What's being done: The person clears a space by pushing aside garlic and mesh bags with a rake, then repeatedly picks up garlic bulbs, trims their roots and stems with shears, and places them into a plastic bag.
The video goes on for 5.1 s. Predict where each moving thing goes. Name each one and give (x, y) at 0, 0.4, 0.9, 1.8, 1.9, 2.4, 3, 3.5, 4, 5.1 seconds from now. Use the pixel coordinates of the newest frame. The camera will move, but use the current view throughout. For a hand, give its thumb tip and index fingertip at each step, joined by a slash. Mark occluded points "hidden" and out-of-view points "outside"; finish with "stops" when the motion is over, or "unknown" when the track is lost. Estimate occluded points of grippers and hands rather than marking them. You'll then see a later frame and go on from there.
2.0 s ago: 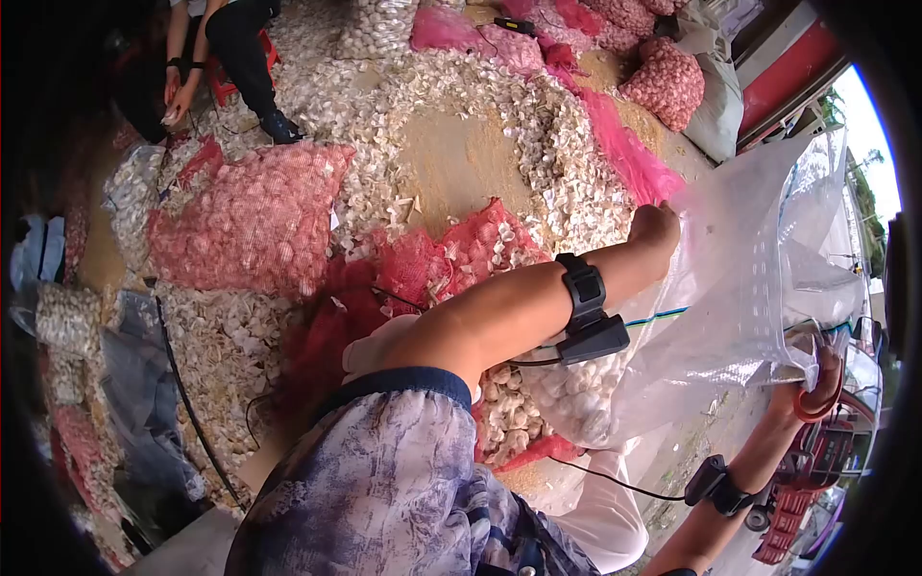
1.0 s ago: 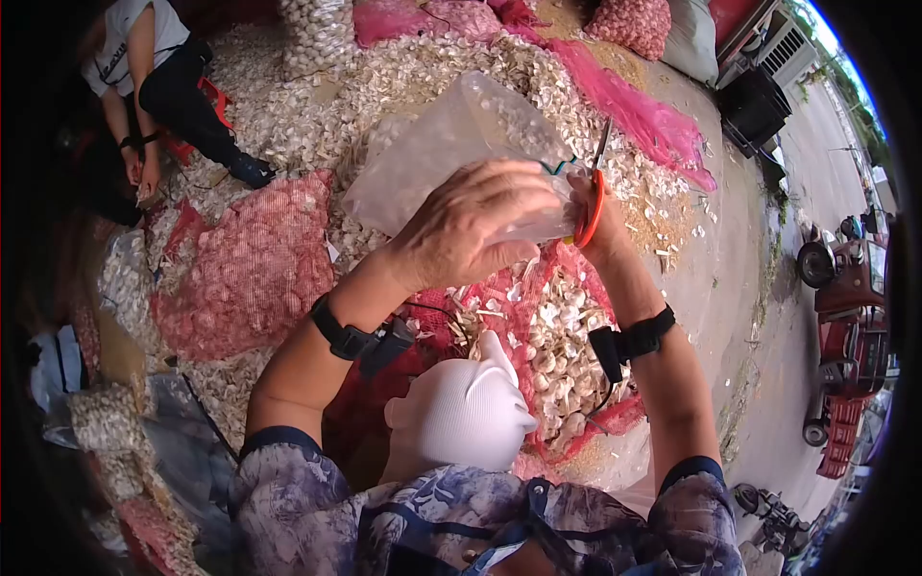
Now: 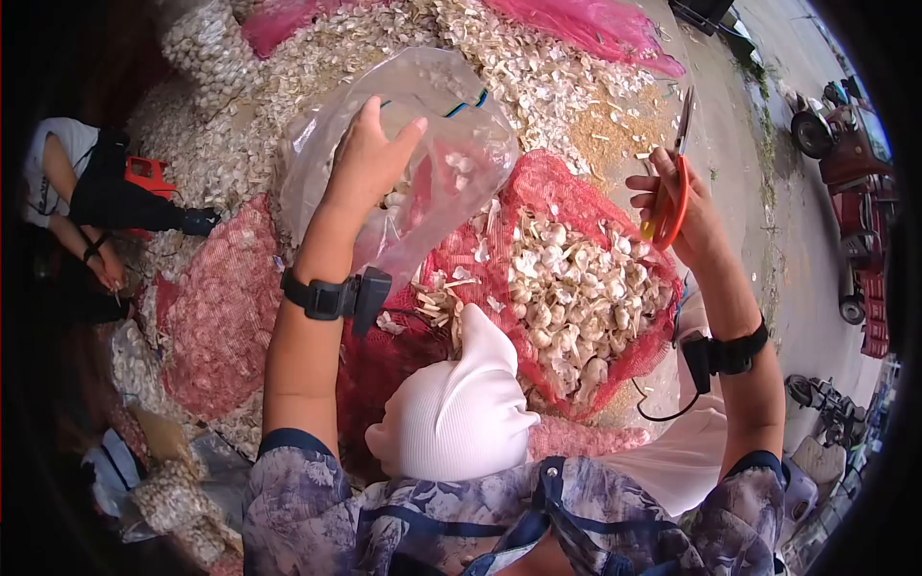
clear plastic bag: (403, 166) (398, 189) stops
orange and yellow shears: (673, 180) (762, 323) (742, 329) (806, 386) (825, 410) (794, 466) (799, 484) (787, 442) (778, 460) (667, 399)
open red mesh bag of garlic: (555, 281) (555, 281) (555, 281) (573, 307) (570, 300) (562, 283) (573, 300) (564, 263) stops
left hand: (421, 126)/(374, 97) (548, 281)/(562, 262) (548, 303)/(558, 284) (559, 418)/(555, 411) (528, 423)/(527, 413) (535, 397)/(533, 387) (534, 416)/(530, 409) (543, 325)/(541, 324) (557, 292)/(554, 291) (649, 393)/(646, 377)
right hand: (661, 153)/(650, 160) (771, 300)/(755, 302) (748, 305)/(724, 304) (825, 381)/(805, 345) (840, 412)/(824, 363) (812, 465)/(807, 422) (823, 482)/(817, 435) (804, 430)/(789, 394) (794, 450)/(782, 414) (655, 406)/(651, 390)

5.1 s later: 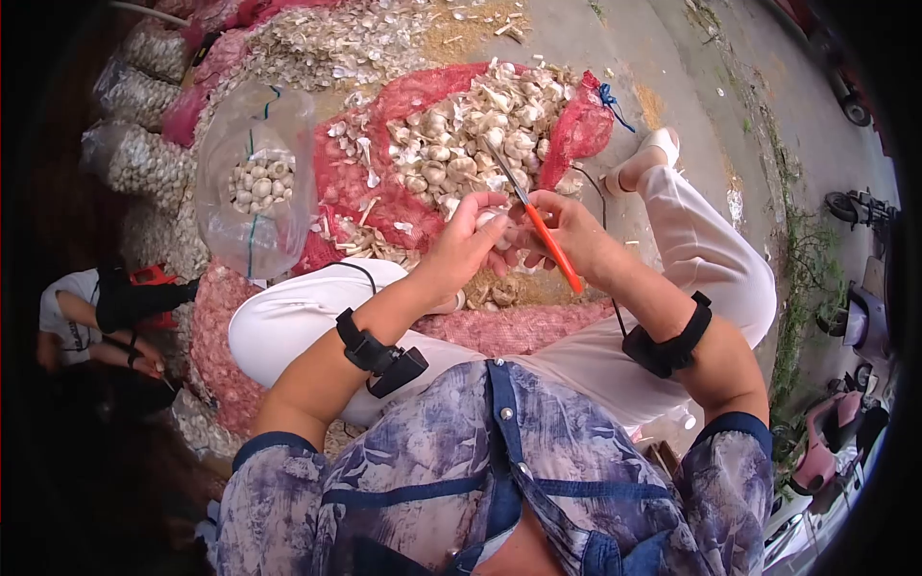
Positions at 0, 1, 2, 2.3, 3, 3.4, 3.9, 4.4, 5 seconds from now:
orange and yellow shears: (536, 219) (558, 210) (544, 201) (544, 210) (518, 245) (529, 296) (534, 273) (518, 252) (510, 236)
garlic bulb: (491, 220) (506, 268) (487, 239) (448, 214) (467, 229) (485, 291) (497, 283) (491, 275) (482, 251)
left hand: (503, 221)/(508, 208) (520, 261)/(532, 265) (484, 211)/(501, 223) (426, 196)/(459, 205) (457, 204)/(490, 217) (485, 277)/(501, 292) (505, 263)/(508, 278) (489, 251)/(505, 248) (491, 246)/(500, 256)
right hand: (509, 231)/(514, 218) (536, 235)/(540, 212) (520, 215)/(526, 204) (522, 222)/(530, 201) (504, 272)/(509, 218) (515, 310)/(529, 293) (509, 276)/(524, 288) (495, 253)/(504, 268) (488, 258)/(490, 244)

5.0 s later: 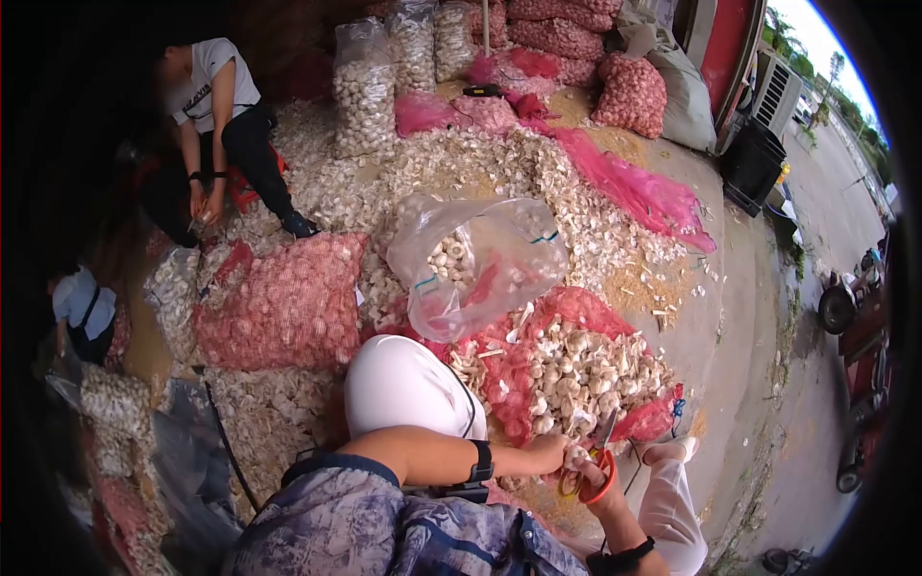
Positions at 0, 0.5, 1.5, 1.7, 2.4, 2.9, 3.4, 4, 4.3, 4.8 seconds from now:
orange and yellow shears: (595, 461) (606, 461) (618, 458) (618, 458) (613, 455) (614, 457) (628, 454) (608, 458) (691, 448) (711, 454)
garlic bulb: (575, 456) (586, 456) (593, 449) (594, 447) (594, 435) (512, 260) hidden hidden hidden hidden
left hand: (572, 456)/(567, 464) (590, 440)/(584, 452) (594, 433)/(590, 439) (591, 454)/(588, 445) (590, 443)/(592, 428) (526, 273)/(535, 278) (537, 417)/(545, 406) (584, 414)/(583, 414) (578, 440)/(582, 425) (565, 516)/(582, 520)
right hand: (575, 464)/(575, 455) (588, 460)/(592, 448) (604, 456)/(603, 452) (603, 451)/(608, 449) (593, 466)/(604, 453) (596, 462)/(601, 453) (610, 457)/(616, 449) (594, 462)/(607, 446) (684, 434)/(688, 426) (711, 442)/(708, 429)

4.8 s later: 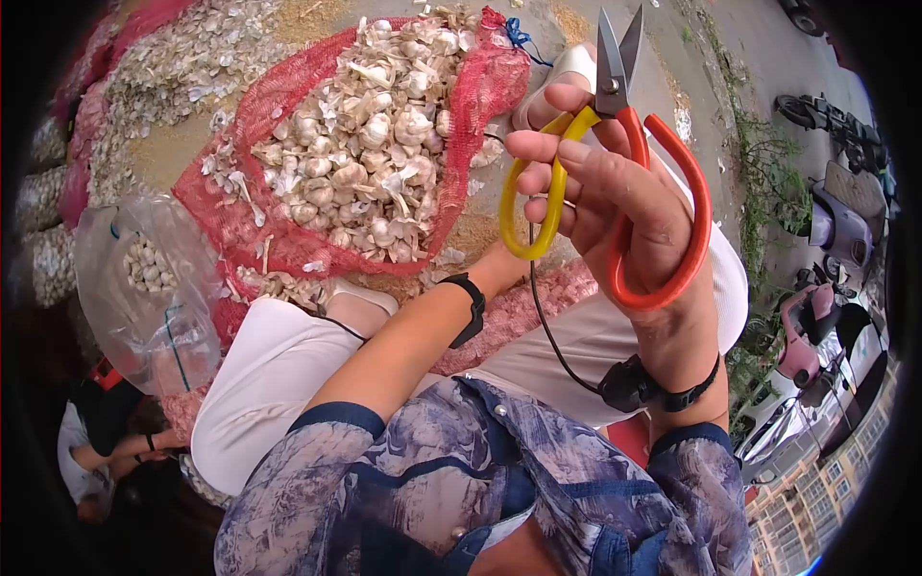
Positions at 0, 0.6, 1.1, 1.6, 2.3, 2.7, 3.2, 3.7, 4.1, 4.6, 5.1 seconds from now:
orange and yellow shears: (612, 166) (485, 213) (424, 309) (425, 307) (423, 290) (423, 291) (436, 266) (440, 277) (425, 280) (426, 280) (433, 272)
garlic bulb: hidden (410, 220) (344, 299) (353, 290) (390, 311) (378, 321) (393, 297) (388, 298) (384, 305) stops
left hand: (525, 263)/(546, 251) (428, 235)/(414, 194) (368, 324)/(329, 261) (375, 314)/(348, 255) (378, 292)/(384, 279) (347, 280)/(368, 279) (340, 280)/(339, 259) (356, 301)/(358, 275) (374, 313)/(356, 280) (354, 304)/(359, 291) (371, 322)/(360, 324)
right hand: (582, 145)/(554, 96) (448, 253)/(455, 204) (417, 335)/(407, 288) (407, 335)/(417, 281) (389, 342)/(394, 283) (398, 345)/(391, 286) (415, 316)/(397, 245) (409, 318)/(390, 255) (397, 335)/(389, 271) (395, 335)/(384, 273) (397, 320)/(391, 257)

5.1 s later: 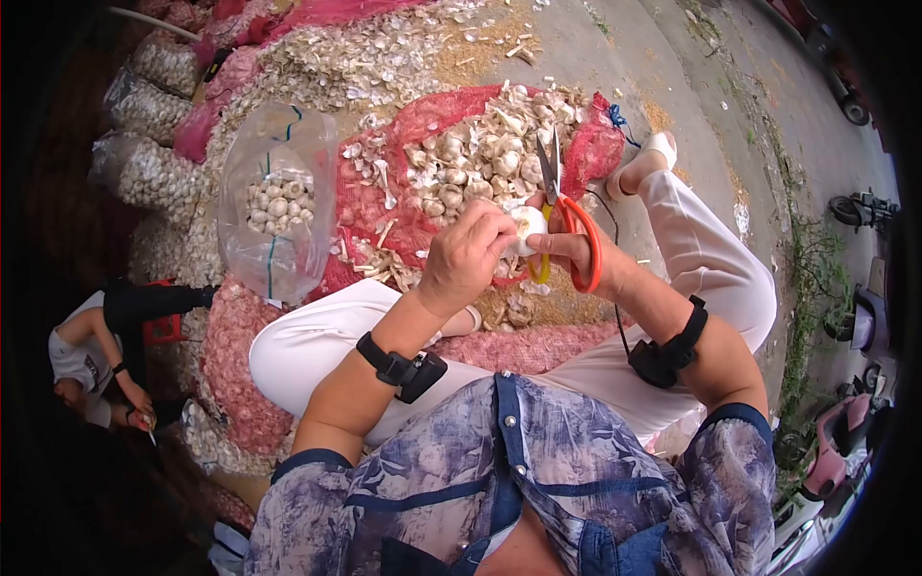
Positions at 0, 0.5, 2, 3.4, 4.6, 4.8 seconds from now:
orange and yellow shears: (560, 216) (546, 223) (579, 210) (532, 258) (550, 222) (551, 222)
garlic bulb: hidden hidden hidden (467, 228) (514, 231) (521, 249)
left hand: (511, 237)/(507, 229) (514, 226)/(515, 235) (458, 210)/(459, 194) (482, 246)/(486, 207) (505, 232)/(510, 211) (505, 238)/(507, 225)
right hand: (531, 239)/(531, 207) (524, 263)/(519, 215) (549, 225)/(555, 203) (514, 269)/(525, 252) (524, 230)/(523, 216) (526, 227)/(521, 220)

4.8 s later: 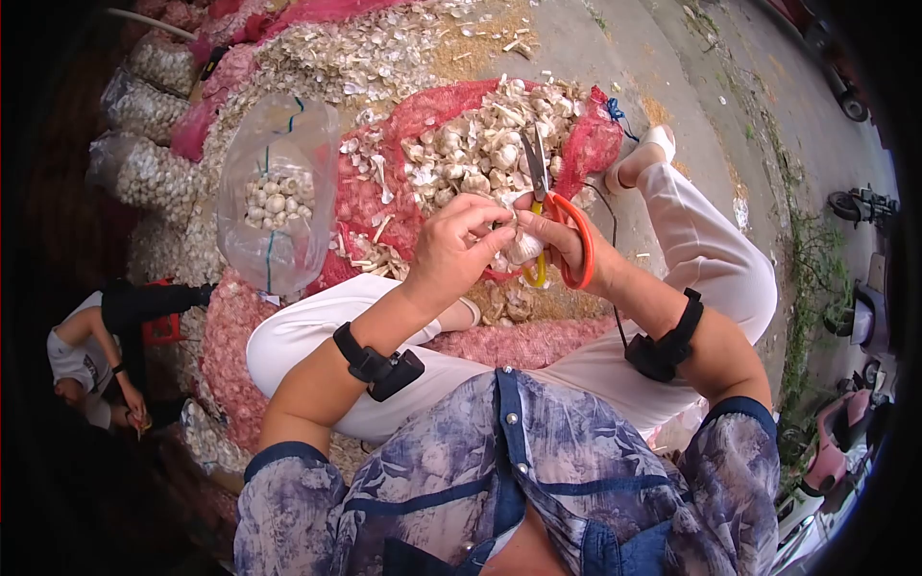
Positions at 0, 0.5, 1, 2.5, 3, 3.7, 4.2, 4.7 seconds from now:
orange and yellow shears: (550, 213) (536, 218) (531, 226) (536, 225) (538, 217) (542, 216) (558, 206) (552, 205)
garlic bulb: (520, 240) (519, 240) (516, 242) (506, 236) (501, 226) (502, 220) (521, 221) (505, 222)
left hand: (503, 230)/(506, 216) (496, 232)/(492, 227) (506, 248)/(499, 242) (516, 231)/(508, 220) (473, 194)/(483, 220) (472, 201)/(477, 215) (493, 231)/(489, 254) (488, 211)/(498, 232)
right hand: (525, 218)/(520, 212) (517, 260)/(509, 211) (526, 270)/(511, 198) (506, 261)/(507, 221) (512, 244)/(500, 208) (524, 210)/(497, 208) (535, 235)/(518, 203) (519, 246)/(517, 205)

